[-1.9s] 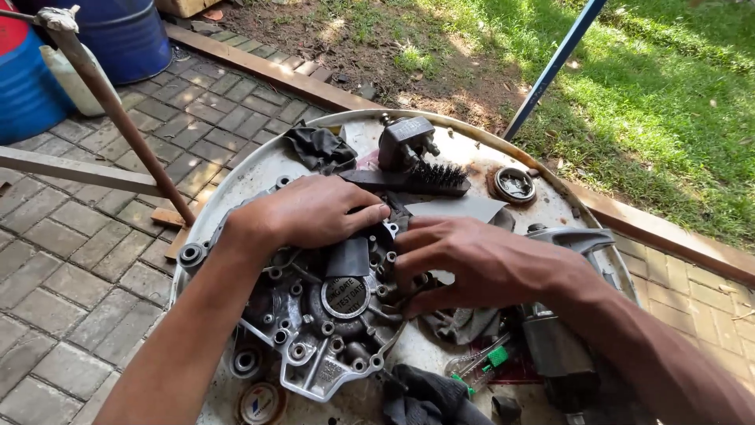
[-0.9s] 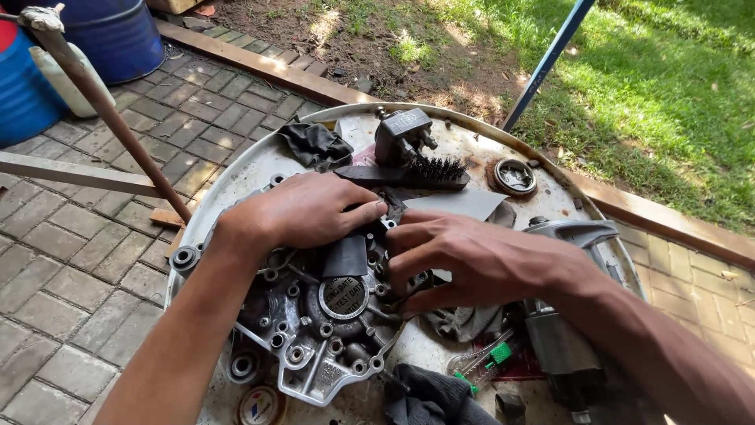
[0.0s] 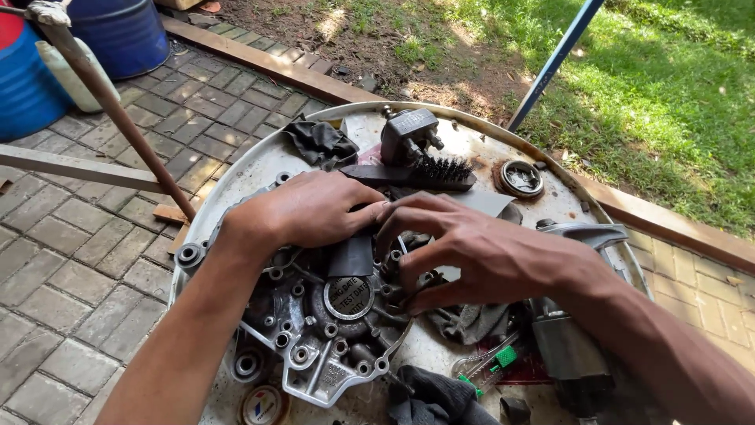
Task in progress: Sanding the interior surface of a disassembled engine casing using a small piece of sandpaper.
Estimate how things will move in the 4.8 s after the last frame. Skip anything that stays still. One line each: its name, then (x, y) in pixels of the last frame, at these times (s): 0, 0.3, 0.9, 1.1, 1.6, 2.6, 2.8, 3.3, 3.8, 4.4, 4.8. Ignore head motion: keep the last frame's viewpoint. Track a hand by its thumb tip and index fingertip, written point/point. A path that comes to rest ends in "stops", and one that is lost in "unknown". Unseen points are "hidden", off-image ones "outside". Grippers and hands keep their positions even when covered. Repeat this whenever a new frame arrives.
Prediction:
left hand: (388, 210)/(381, 227) (390, 207)/(377, 223) (390, 204)/(386, 213) (390, 206)/(383, 217) (390, 206)/(371, 222) (390, 206)/(383, 217) (391, 204)/(383, 219) (391, 206)/(382, 216) (393, 206)/(380, 219) (392, 205)/(386, 209) (382, 205)/(388, 215)
right hand: (409, 318)/(411, 301) (408, 322)/(410, 302) (409, 318)/(418, 301) (404, 326)/(411, 302) (393, 335)/(407, 313) (403, 322)/(419, 296) (403, 314)/(419, 291) (409, 321)/(409, 300) (405, 329)/(412, 306) (411, 318)/(407, 299) (402, 315)/(409, 305)

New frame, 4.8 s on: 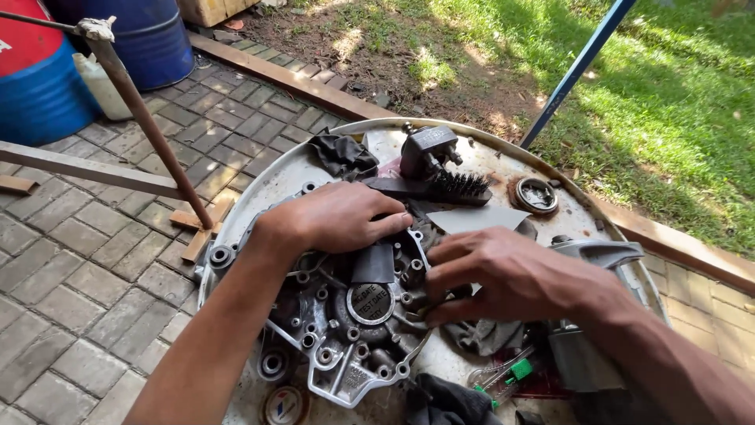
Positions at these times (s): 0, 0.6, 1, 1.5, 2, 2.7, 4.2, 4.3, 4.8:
small folded piece of sandpaper: hidden (427, 310) (429, 330) (432, 319) (425, 329) (422, 322) (419, 322) (426, 314) (416, 328)
left hand: (409, 219)/(411, 229) (401, 235)/(404, 221) (407, 237)/(404, 219) (407, 239)/(403, 219) (406, 239)/(405, 220) (403, 235)/(404, 216) (402, 233)/(401, 221) (402, 235)/(398, 222) (401, 233)/(391, 232)
right hand: (427, 326)/(434, 316) (429, 328)/(424, 317) (413, 363)/(429, 334) (416, 355)/(423, 333) (406, 367)/(417, 348) (401, 350)/(422, 341) (402, 352)/(410, 344) (412, 344)/(413, 341) (398, 360)/(426, 335)

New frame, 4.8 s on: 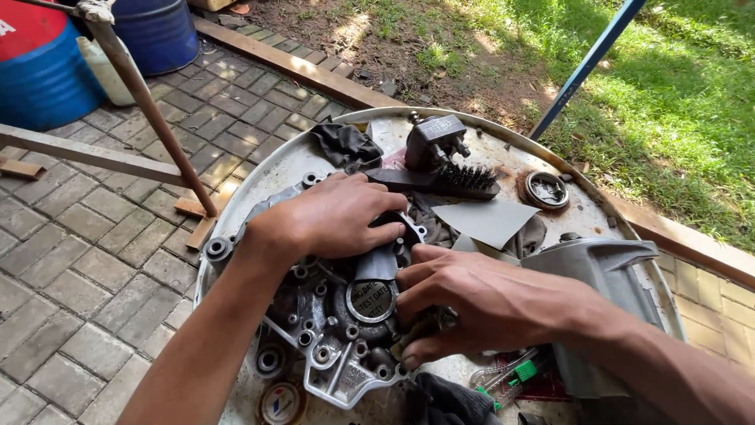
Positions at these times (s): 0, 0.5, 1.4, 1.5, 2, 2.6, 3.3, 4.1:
small folded piece of sandpaper: (419, 332) (425, 323) (428, 322) (423, 327) (422, 302) (431, 321) (410, 337) (412, 343)
left hand: (405, 229)/(394, 227) (405, 228)/(403, 218) (405, 230)/(393, 226) (405, 229)/(403, 216) (408, 230)/(408, 213) (409, 228)/(406, 215) (407, 229)/(402, 224) (408, 230)/(395, 231)
right hand: (400, 366)/(430, 338) (414, 351)/(429, 339) (445, 345)/(396, 307) (444, 352)/(389, 309) (442, 332)/(402, 324) (479, 366)/(445, 358) (451, 384)/(438, 375) (462, 388)/(433, 381)

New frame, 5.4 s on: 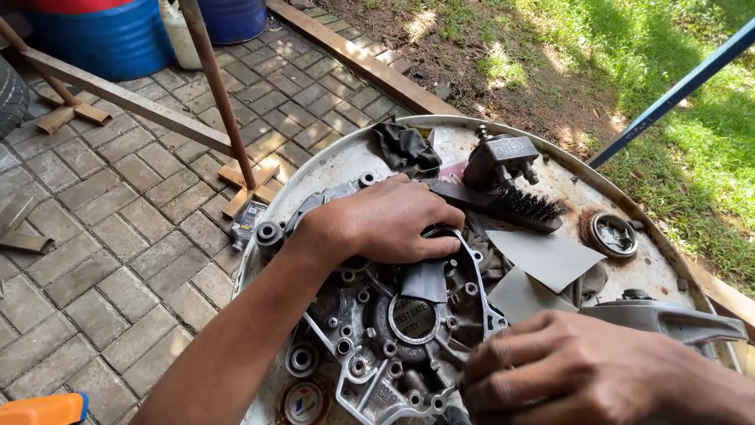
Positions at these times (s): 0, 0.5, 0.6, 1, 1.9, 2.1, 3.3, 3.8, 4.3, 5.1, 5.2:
small folded piece of sandpaper: hidden hidden (457, 357) (464, 335) (477, 293) (475, 302) (479, 359) (458, 374) (457, 369) (460, 365) (451, 367)
left hand: (459, 248)/(445, 245) (460, 248)/(442, 244) (461, 248)/(440, 246) (459, 248)/(441, 244) (460, 247)/(461, 226) (462, 249)/(462, 228) (463, 249)/(462, 229) (461, 250)/(459, 232) stops
right hand: outside/(501, 420) outside/(474, 410) (505, 415)/(472, 393) outside/(481, 405) (515, 328)/(481, 312) (496, 336)/(487, 321) (490, 378)/(448, 334) (457, 391)/(462, 376) (454, 388)/(452, 380) (451, 390)/(452, 374) (443, 394)/(454, 374)

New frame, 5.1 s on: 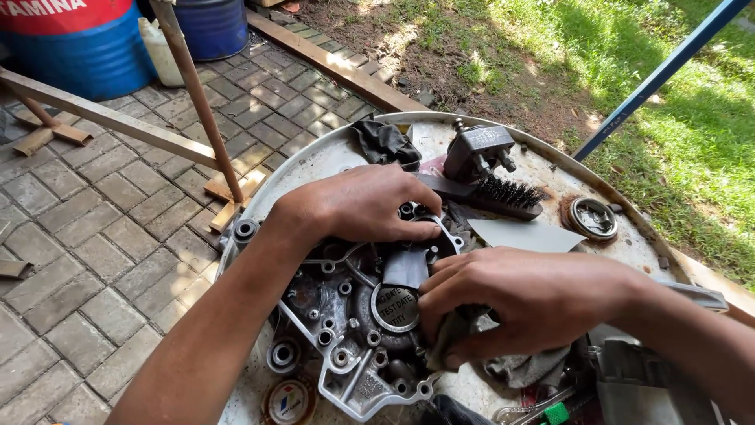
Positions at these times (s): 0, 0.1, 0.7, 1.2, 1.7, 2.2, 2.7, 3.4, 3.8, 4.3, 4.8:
small folded piece of sandpaper: (444, 342) (434, 345) (435, 346) (437, 348) (429, 356) (438, 291) (441, 335) (450, 367) (477, 239) hidden hidden
right hand: (435, 367)/(437, 353) (427, 372)/(438, 354) (425, 370)/(452, 345) (431, 372)/(459, 348) (417, 383)/(451, 354) (452, 301)/(426, 291) (446, 355)/(429, 339) (475, 382)/(455, 357) (475, 249)/(467, 236) (739, 73)/outside outside

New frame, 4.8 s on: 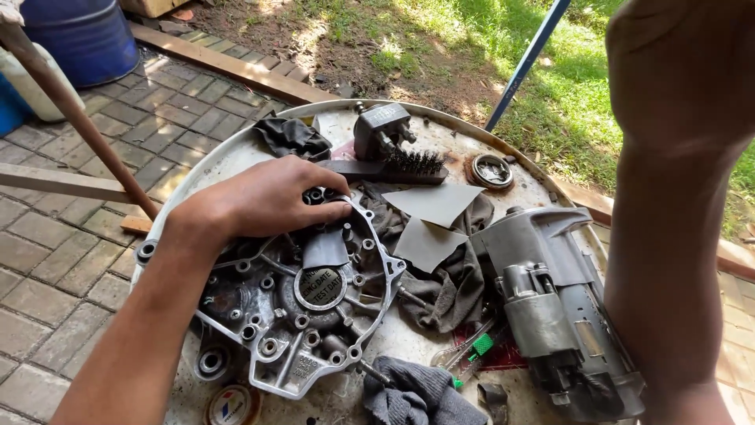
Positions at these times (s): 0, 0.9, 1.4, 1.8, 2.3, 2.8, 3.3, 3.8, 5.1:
small folded piece of sandpaper: hidden (354, 344) (353, 328) hidden hidden hidden hidden hidden (332, 307)
right hand: (600, 8)/outside (367, 370)/(376, 354) (366, 350)/(371, 336) (370, 382)/(385, 367) (364, 378)/(380, 365) (364, 374)/(375, 365) (352, 373)/(358, 368) (346, 374)/(352, 374) (379, 299)/(350, 320)

